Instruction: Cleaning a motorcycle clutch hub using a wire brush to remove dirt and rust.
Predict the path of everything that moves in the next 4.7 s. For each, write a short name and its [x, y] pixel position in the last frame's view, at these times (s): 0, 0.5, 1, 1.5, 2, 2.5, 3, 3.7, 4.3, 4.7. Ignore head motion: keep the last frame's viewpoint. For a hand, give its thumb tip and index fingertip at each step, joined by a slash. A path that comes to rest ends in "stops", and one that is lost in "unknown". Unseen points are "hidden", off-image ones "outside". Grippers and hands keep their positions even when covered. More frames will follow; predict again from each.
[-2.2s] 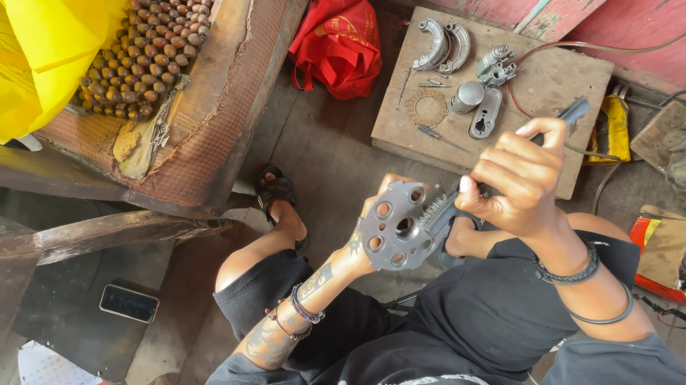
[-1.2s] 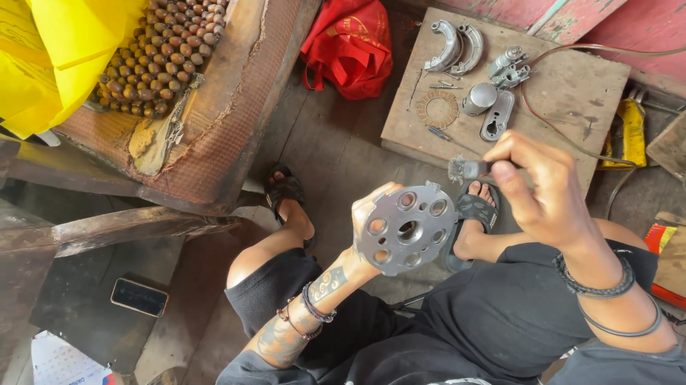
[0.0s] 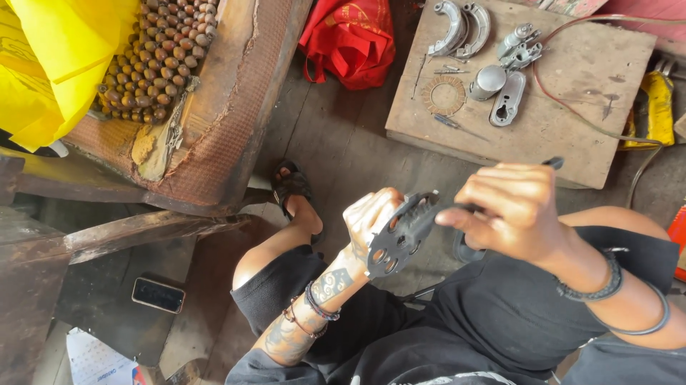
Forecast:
round metal clutch hub: [400, 234] [396, 239] [396, 235] [374, 236] [394, 231] [391, 227] [393, 229] [401, 227] [399, 232] [399, 233]
black-handled wire brush: [482, 195] [480, 195] [473, 184] [500, 131] [478, 188] [473, 196] [482, 184] [511, 171] [518, 170] [498, 184]
left hand: [422, 221]/[408, 208] [411, 228]/[404, 215] [399, 256]/[403, 217] [430, 243]/[414, 217] [420, 227]/[408, 215] [418, 219]/[416, 195] [418, 214]/[406, 213] [421, 217]/[412, 211] [422, 223]/[413, 218] [417, 219]/[406, 219]
right hand: [436, 203]/[473, 208] [439, 204]/[468, 207] [431, 200]/[462, 197] [454, 139]/[477, 147] [428, 209]/[465, 212] [418, 218]/[461, 217] [435, 191]/[478, 203] [454, 179]/[498, 178] [465, 191]/[501, 181] [459, 208]/[484, 194]

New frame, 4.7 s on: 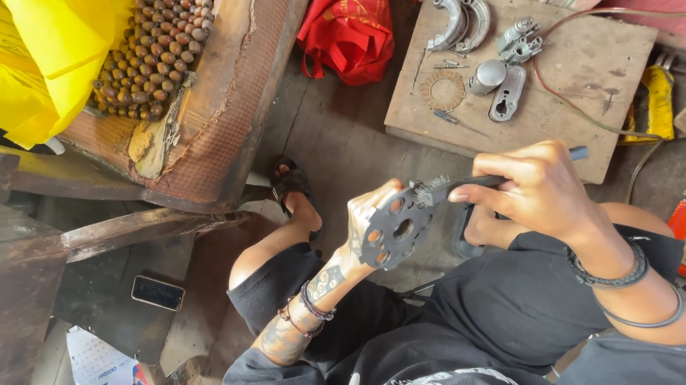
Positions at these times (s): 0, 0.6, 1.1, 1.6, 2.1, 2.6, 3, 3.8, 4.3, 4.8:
round metal clutch hub: [399, 228] [400, 233] [404, 235] [404, 232] [399, 230] [405, 235] [404, 236] [405, 239] stops
black-handled wire brush: [499, 178] [500, 177] [502, 177] [509, 169] [515, 137] [522, 154] [547, 134] [517, 166] [533, 149] [537, 147]
left hand: [418, 213]/[406, 213] [416, 218]/[407, 213] [419, 220]/[410, 214] [420, 218]/[411, 213] [415, 233]/[411, 209] [423, 239]/[428, 214] [422, 249]/[430, 217] [424, 245]/[429, 223] stops
right hand: [460, 201]/[486, 187] [457, 200]/[487, 187] [456, 200]/[488, 188] [461, 196]/[497, 184] [488, 150]/[495, 139] [455, 208]/[483, 181] [464, 197]/[498, 172] [453, 224]/[484, 189] [460, 212]/[481, 191] [459, 217]/[490, 186]

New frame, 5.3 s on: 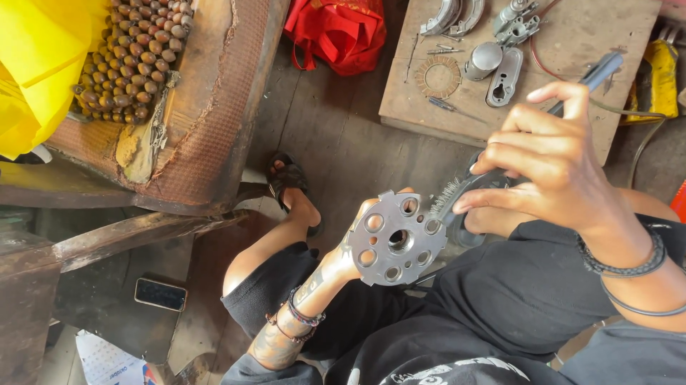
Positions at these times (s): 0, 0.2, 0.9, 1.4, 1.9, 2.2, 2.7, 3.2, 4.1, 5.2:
black-handled wire brush: [524, 144] [515, 156] [512, 158] [523, 152] [525, 150] [520, 153] [519, 152] [516, 163] [525, 160] [515, 160]
left hand: [415, 231]/[421, 217] [416, 254]/[421, 223] [418, 251]/[423, 227] [419, 259]/[419, 234] [418, 255]/[422, 225] [415, 254]/[420, 223] [415, 255]/[419, 226] [418, 249]/[424, 221] stops
right hand: [450, 214]/[482, 184] [450, 219]/[481, 188] [451, 225]/[480, 190] [450, 220]/[480, 188] [444, 218]/[477, 186] [446, 223]/[477, 190] [446, 213]/[477, 183] [426, 209]/[460, 185] [427, 206]/[468, 186] [434, 212]/[471, 192]

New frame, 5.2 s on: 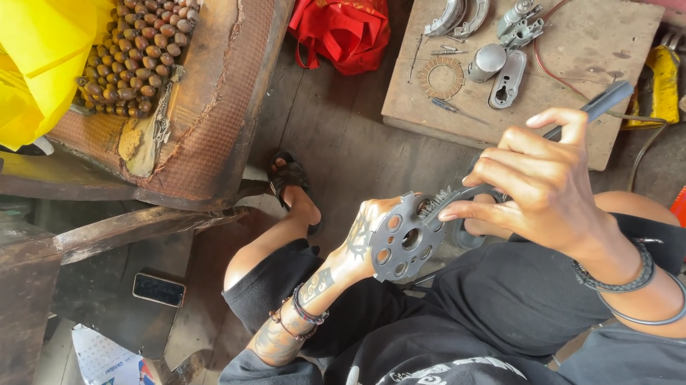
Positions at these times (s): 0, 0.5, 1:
black-handled wire brush: [522, 158] [530, 160] [544, 163]

